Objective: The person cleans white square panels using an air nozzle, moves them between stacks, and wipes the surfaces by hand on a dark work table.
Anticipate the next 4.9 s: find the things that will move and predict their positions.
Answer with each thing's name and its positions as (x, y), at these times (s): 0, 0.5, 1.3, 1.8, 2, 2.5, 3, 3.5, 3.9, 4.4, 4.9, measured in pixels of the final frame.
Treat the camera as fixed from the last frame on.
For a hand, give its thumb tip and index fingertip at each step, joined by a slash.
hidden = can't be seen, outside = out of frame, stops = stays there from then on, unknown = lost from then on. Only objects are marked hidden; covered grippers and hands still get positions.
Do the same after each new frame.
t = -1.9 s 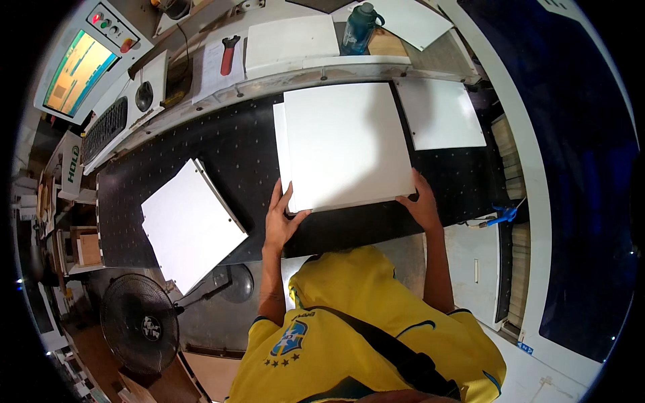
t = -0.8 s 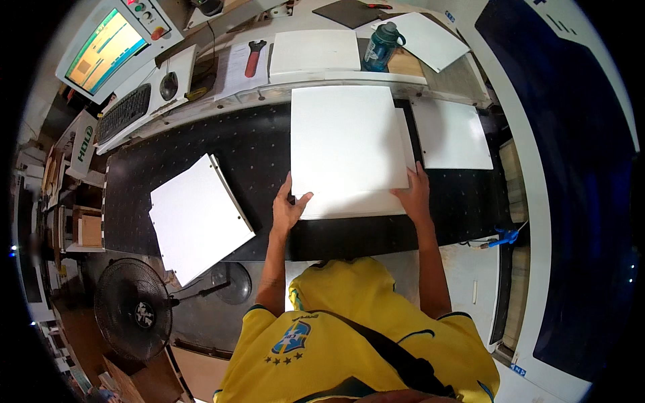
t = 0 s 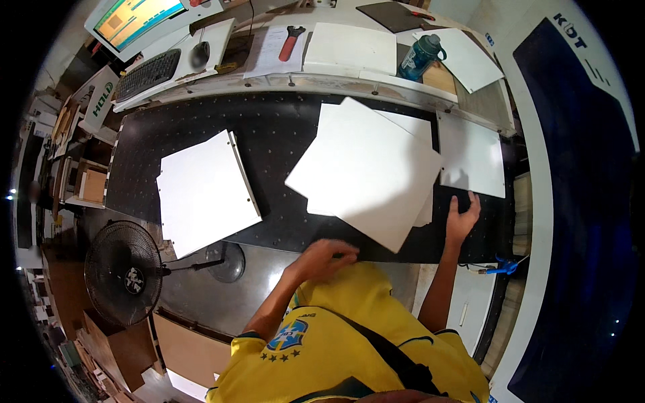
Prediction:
blue air nozzle gun: (506, 268) (506, 268) (506, 268) (506, 268) (506, 268) (506, 268) (506, 262) (441, 269) (406, 279) (425, 248) (390, 323)
left hand: (350, 260)/(352, 250) (325, 215)/(292, 181) (322, 212)/(307, 174) (325, 213)/(306, 188) (324, 214)/(303, 191) (318, 215)/(301, 199) (315, 212)/(293, 193) (304, 203)/(300, 200) (301, 195)/(308, 193) (299, 219)/(307, 212) (304, 196)/(308, 189)
right hand: (453, 197)/(468, 191) (409, 222)/(426, 206) (416, 223)/(425, 215) (407, 229)/(423, 214) (408, 225)/(430, 211) (413, 229)/(429, 217) (500, 255)/(493, 255) (431, 265)/(420, 272) (399, 282)/(400, 292) (422, 242)/(419, 260) (383, 320)/(379, 335)

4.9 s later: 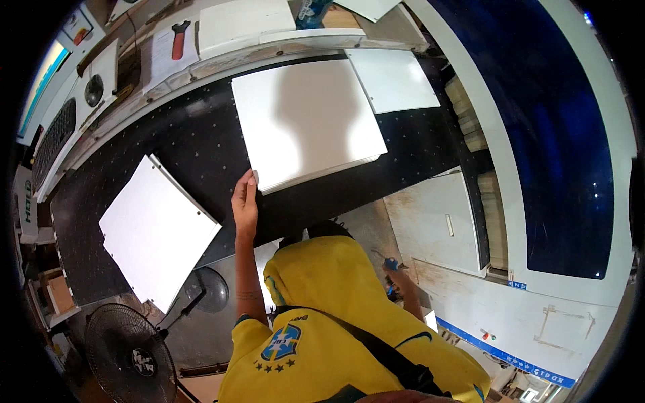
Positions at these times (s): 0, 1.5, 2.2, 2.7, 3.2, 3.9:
blue air nozzle gun: (391, 265) (467, 168) (472, 158) stops
left hand: (252, 180)/(253, 171) (291, 179)/(281, 168) (275, 156)/(266, 146) (261, 170)/(238, 166) (310, 63)/(298, 74) (322, 65)/(315, 73)
right hand: (382, 265)/(386, 280) (455, 164)/(449, 173) (465, 151)/(457, 162) (452, 159)/(463, 157) (376, 161)/(355, 175) (364, 173)/(354, 185)

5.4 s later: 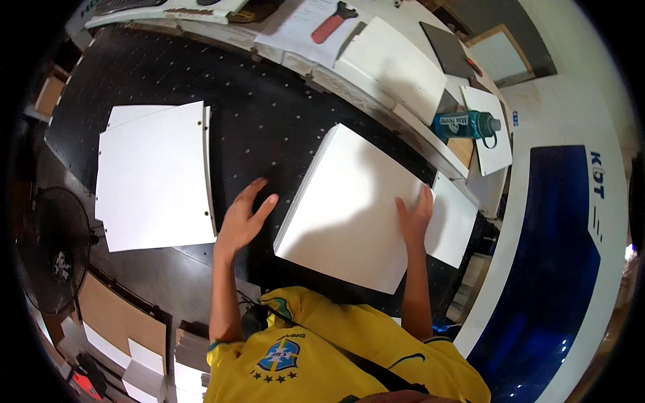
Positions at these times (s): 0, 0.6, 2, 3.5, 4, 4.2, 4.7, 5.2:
white panel with drilled corner holes: (451, 220) (451, 220) (450, 227) (444, 243) (439, 245) (434, 239) (432, 230) (429, 223)
blue air nozzle gun: (443, 328) (443, 328) (428, 320) (432, 284) (437, 297) (435, 321) (432, 328) (436, 324)
left hand: (275, 196)/(264, 182) (328, 158)/(322, 148) (430, 267)/(435, 254) (418, 286)/(430, 275) (411, 290)/(425, 278) (414, 258)/(416, 236) (414, 235)/(419, 222) (409, 220)/(412, 207)
right hand: (397, 200)/(424, 185) (412, 223)/(400, 225) (423, 320)/(425, 321) (431, 289)/(431, 281) (437, 298)/(434, 296) (430, 318)/(424, 316) (433, 325)/(425, 325) (435, 332)/(445, 333)

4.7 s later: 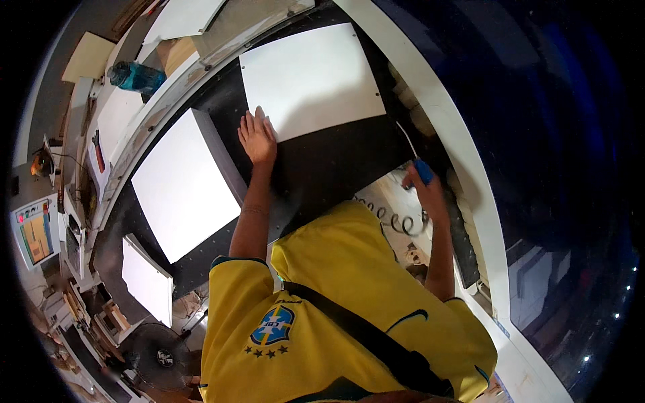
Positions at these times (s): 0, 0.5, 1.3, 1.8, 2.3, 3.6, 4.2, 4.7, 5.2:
plain white square panel: (183, 188) (183, 188) (183, 188) (183, 188) (183, 188) (187, 185) (185, 191) (213, 169) (282, 115)
white panel with drilled corner holes: (310, 81) (310, 77) (304, 81) (293, 105) (188, 221) (144, 280) stops
blue air nozzle gun: (422, 170) (404, 166) stops
left hand: (268, 121)/(258, 109) (261, 114)/(248, 106) (262, 122)/(262, 128) (213, 148)/(218, 148) (172, 290)/(175, 285) (169, 246)/(166, 239) (155, 246)/(161, 244) (166, 229)/(165, 215) (178, 136)/(201, 132)
right hand: (411, 168)/(407, 174) (402, 182)/(414, 173) (358, 110)/(382, 101) (379, 148)/(377, 138) (226, 234)/(219, 219) (257, 202)/(248, 189) (255, 217)/(258, 216) (299, 194)/(300, 190) (401, 112)/(394, 111)

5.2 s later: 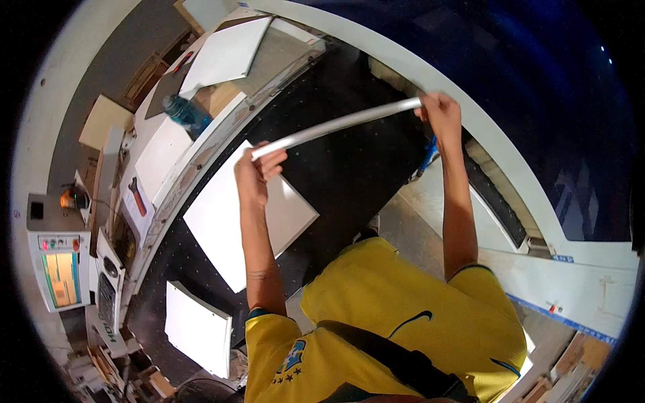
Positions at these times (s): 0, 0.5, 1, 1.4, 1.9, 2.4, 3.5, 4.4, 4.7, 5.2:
plain white square panel: (336, 125) (336, 96) (341, 110) (347, 117) (342, 100) (332, 87) (334, 85) (333, 85) (324, 88) (337, 99)
left hand: (250, 147)/(269, 145) (245, 102)/(248, 101) (260, 150)/(256, 148) (335, 190)/(319, 178) (356, 172)/(343, 154) (343, 144)/(326, 138) (348, 130)/(327, 125) (346, 128)/(331, 123) (343, 129)/(331, 127) (410, 251)/(397, 254)
right hand: (423, 95)/(417, 98) (427, 67)/(426, 55) (417, 86)/(417, 75) (411, 141)/(412, 131) (363, 162)/(373, 136) (364, 130)/(368, 111) (371, 113)/(380, 102) (366, 120)/(377, 101) (385, 156)/(380, 152) (428, 230)/(425, 229)

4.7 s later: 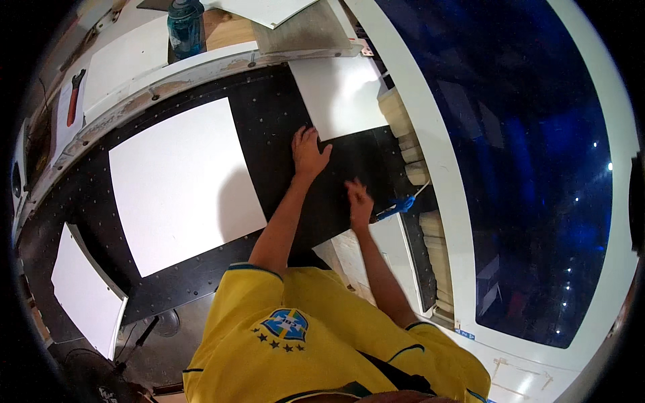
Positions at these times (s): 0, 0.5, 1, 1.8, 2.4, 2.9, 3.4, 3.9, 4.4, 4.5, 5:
plain white square panel: (341, 97) (346, 115) (346, 115) (346, 115) hidden hidden hidden hidden hidden hidden hidden
left hand: (328, 144)/(318, 135) (334, 289)/(316, 284) (321, 306)/(299, 298) outside outside outside outside outside/(446, 401) outside outside/(399, 397) (202, 305)/(204, 305)
right hand: (349, 190)/(346, 183) (346, 269)/(343, 266) (433, 357)/(439, 361) (442, 370)/(438, 367) (370, 327)/(372, 317) (353, 310)/(359, 295) (332, 312)/(339, 299) (345, 300)/(354, 287) (335, 309)/(343, 296) (331, 308)/(337, 297) (325, 308)/(326, 306)

